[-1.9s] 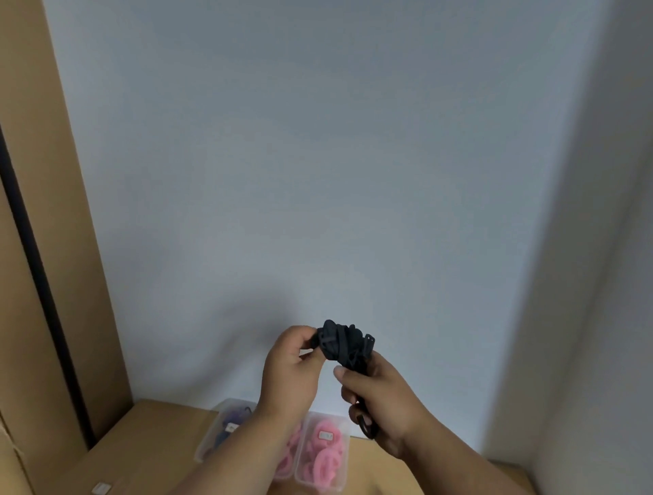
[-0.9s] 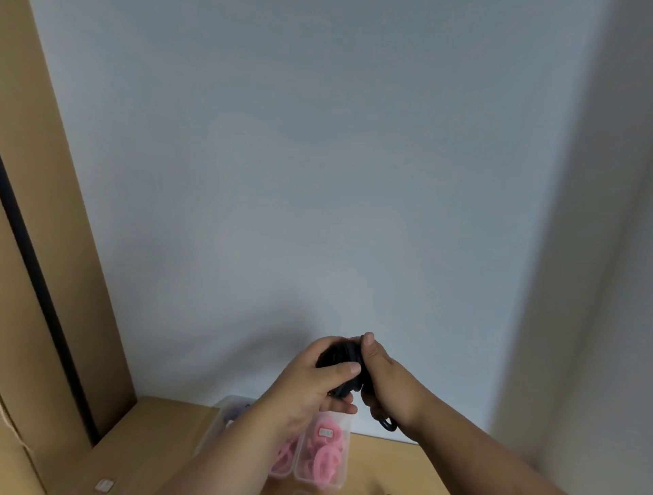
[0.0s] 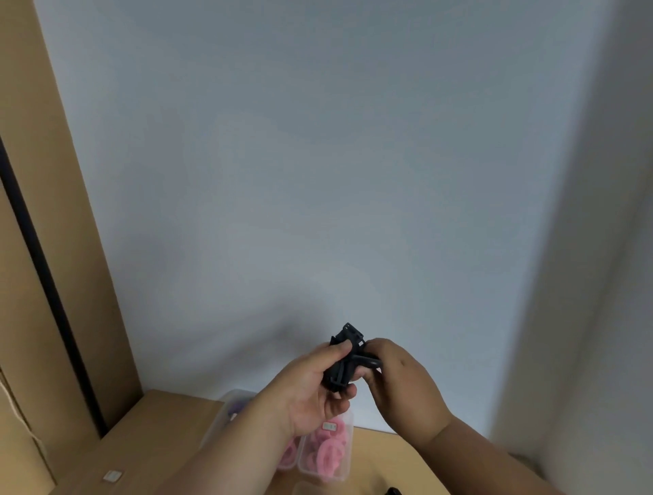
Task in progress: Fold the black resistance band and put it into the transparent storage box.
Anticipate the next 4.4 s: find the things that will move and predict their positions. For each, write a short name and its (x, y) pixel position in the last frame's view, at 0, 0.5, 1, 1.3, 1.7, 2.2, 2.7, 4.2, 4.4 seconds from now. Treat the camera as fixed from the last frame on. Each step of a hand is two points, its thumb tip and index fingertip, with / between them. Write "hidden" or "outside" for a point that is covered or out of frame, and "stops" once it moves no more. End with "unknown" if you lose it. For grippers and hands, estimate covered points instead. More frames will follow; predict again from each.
black band with hooks: (346, 359) (335, 355) (356, 355) (360, 356) (353, 355) (354, 351) (347, 356) (312, 463) (307, 491)
left hand: (356, 348)/(359, 352) (340, 350)/(333, 351) (361, 363)/(359, 349) (360, 380)/(365, 354) (348, 333)/(349, 348) (351, 335)/(356, 346) (363, 343)/(363, 354) (301, 455)/(304, 438) (294, 490)/(301, 471)
right hand: (357, 364)/(362, 358) (346, 378)/(358, 381) (373, 376)/(377, 373) (394, 378)/(387, 371) (386, 372)/(376, 355) (384, 371)/(371, 356) (387, 370)/(369, 354) (329, 456)/(322, 452) (321, 484)/(319, 480)

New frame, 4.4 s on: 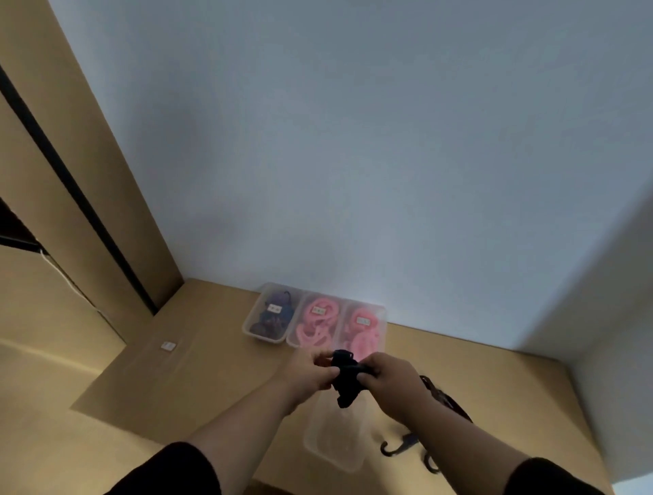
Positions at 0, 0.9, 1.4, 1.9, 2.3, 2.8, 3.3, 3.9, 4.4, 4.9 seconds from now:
black band with hooks: (347, 377) (344, 397) stops
black band with hooks: (439, 398) (439, 398) (439, 398) (456, 407) (476, 440) (521, 419) (466, 407) (139, 443) (87, 428) (101, 467)
left hand: (335, 375)/(340, 359) (325, 378)/(330, 381) (366, 377)/(372, 375) (418, 425)/(417, 434) (465, 408)/(474, 408) (429, 358)/(438, 360) (384, 386)/(381, 379) (94, 466)/(133, 424) (66, 369)/(78, 360) (96, 324)/(90, 325)
right hand: (361, 372)/(358, 368) (355, 392)/(356, 376) (428, 420)/(413, 398) (477, 478)/(461, 462) (482, 415)/(462, 402) (499, 388)/(467, 367) (418, 380)/(388, 368) (178, 378)/(189, 378) (114, 333)/(104, 376) (86, 355)/(85, 315)

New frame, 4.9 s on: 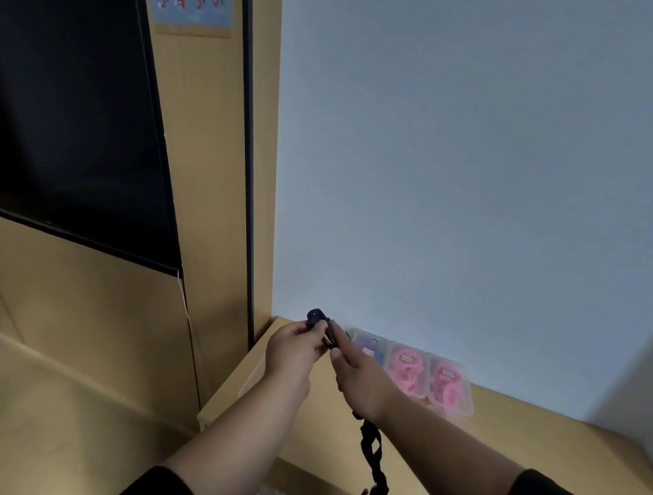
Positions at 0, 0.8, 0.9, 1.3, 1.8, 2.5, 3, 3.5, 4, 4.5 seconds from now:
black band with hooks: (365, 424) (348, 366) (349, 372) (369, 430) (391, 430) (366, 375) (377, 367) (366, 368) (374, 374) (371, 377)
left hand: (323, 327)/(321, 327) (334, 337)/(343, 338) (340, 344)/(349, 348) (358, 409)/(369, 414) (370, 427)/(375, 429) (353, 373)/(358, 386) (349, 375)/(353, 375) (346, 357)/(346, 368) (348, 370)/(356, 374) (361, 391)/(366, 398)
right hand: (334, 346)/(328, 318) (353, 375)/(344, 396) (350, 389)/(351, 412) (371, 448)/(354, 437) (377, 399)/(371, 406) (367, 368)/(355, 368) (396, 353)/(384, 359) (352, 381)/(362, 393) (383, 368)/(379, 387) (381, 364)/(387, 380)

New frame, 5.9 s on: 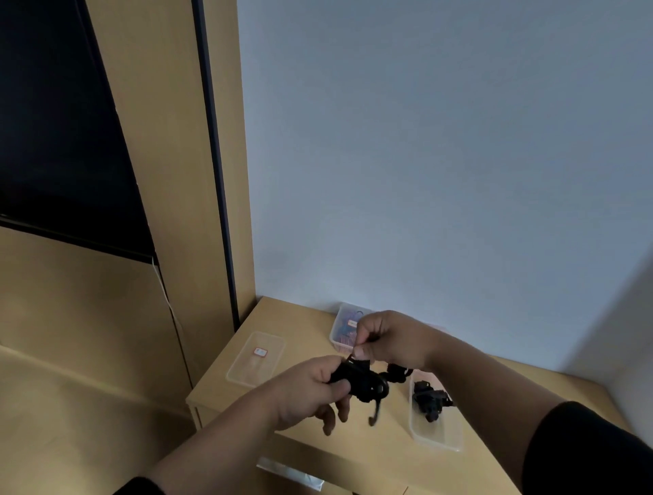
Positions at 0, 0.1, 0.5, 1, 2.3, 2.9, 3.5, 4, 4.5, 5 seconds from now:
black band with hooks: (365, 382) (364, 371) (345, 336) (342, 371) (335, 361) (358, 379) (345, 348) (339, 338) (351, 334) (340, 350)
left hand: (349, 386)/(359, 384) (352, 375)/(362, 373) (328, 335)/(339, 335) (339, 365)/(334, 362) (331, 355)/(328, 356) (342, 377)/(350, 379) (327, 349)/(338, 354) (323, 339)/(330, 349) (340, 339)/(343, 355) (338, 352)/(328, 368)
right hand: (353, 354)/(359, 353) (352, 342)/(362, 345) (361, 330)/(364, 357) (353, 381)/(358, 385) (343, 383)/(348, 387) (351, 357)/(348, 367) (340, 360)/(339, 371) (341, 365)/(342, 354) (361, 349)/(372, 332) (357, 379)/(357, 357)

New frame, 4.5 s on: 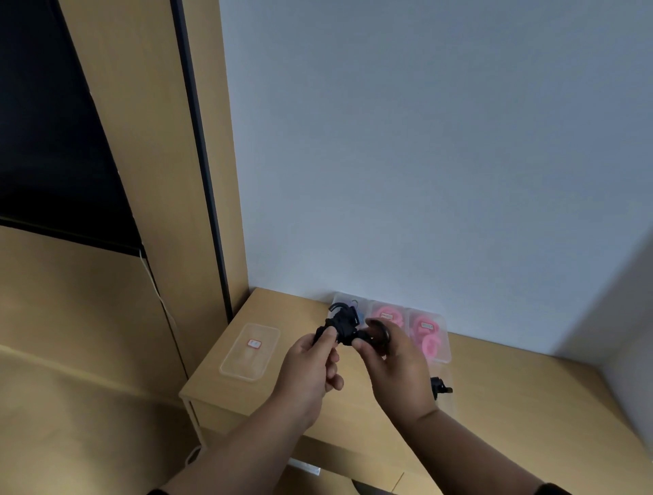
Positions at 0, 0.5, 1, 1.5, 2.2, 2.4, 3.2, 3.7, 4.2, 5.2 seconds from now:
black band with hooks: (345, 326) (334, 342) (320, 341) (334, 360) (348, 365) (362, 361) (445, 378) (461, 372) (482, 358) (477, 328)
left hand: (333, 331)/(337, 347) (332, 345)/(321, 360) (316, 342)/(301, 361) (330, 362)/(314, 374) (337, 369)/(327, 385) (349, 364)/(344, 381) (433, 376)/(431, 389) (450, 366)/(441, 369) (477, 357)/(466, 358) (470, 333)/(474, 333)
right hand: (355, 341)/(366, 323) (352, 371)/(351, 348) (350, 359)/(344, 337) (358, 366)/(351, 302) (379, 368)/(349, 313) (383, 367)/(368, 316) (463, 389)/(459, 339) (487, 371)/(475, 342) (496, 355)/(485, 335) (490, 337)/(477, 305)

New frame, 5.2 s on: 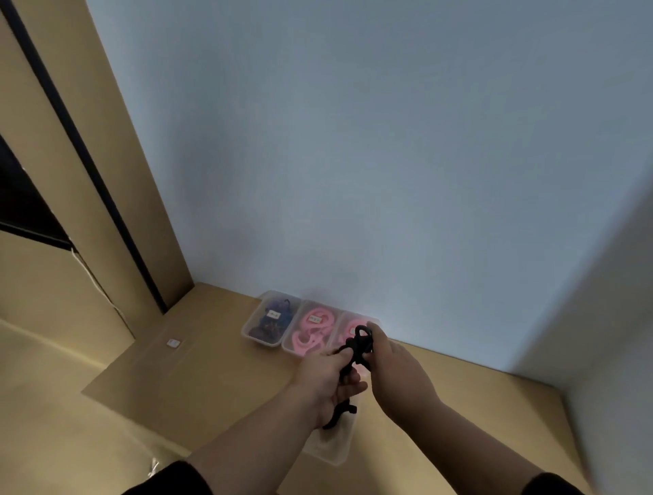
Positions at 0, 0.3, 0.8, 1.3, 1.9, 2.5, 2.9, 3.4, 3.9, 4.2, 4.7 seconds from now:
black band with hooks: (358, 347) (349, 337) (342, 324) (327, 333) (322, 348) (326, 357) (328, 401) (324, 426) (323, 428) (319, 429) hidden
left hand: (350, 353)/(359, 352) (331, 339)/(338, 331) (333, 326)/(343, 318) (315, 332)/(328, 323) (312, 344)/(323, 333) (315, 344)/(327, 344) (321, 399)/(329, 380) (314, 429)/(320, 411) (319, 423)/(319, 394) (289, 407)/(288, 393) (203, 386)/(207, 372)
right hand: (369, 360)/(362, 320) (359, 357)/(349, 321) (353, 326)/(350, 322) (343, 328)/(339, 325) (336, 332)/(339, 335) (332, 343)/(326, 345) (337, 395)/(338, 397) (326, 427)/(336, 428) (333, 427)/(339, 411) (345, 408)/(341, 398) (249, 367)/(251, 352)

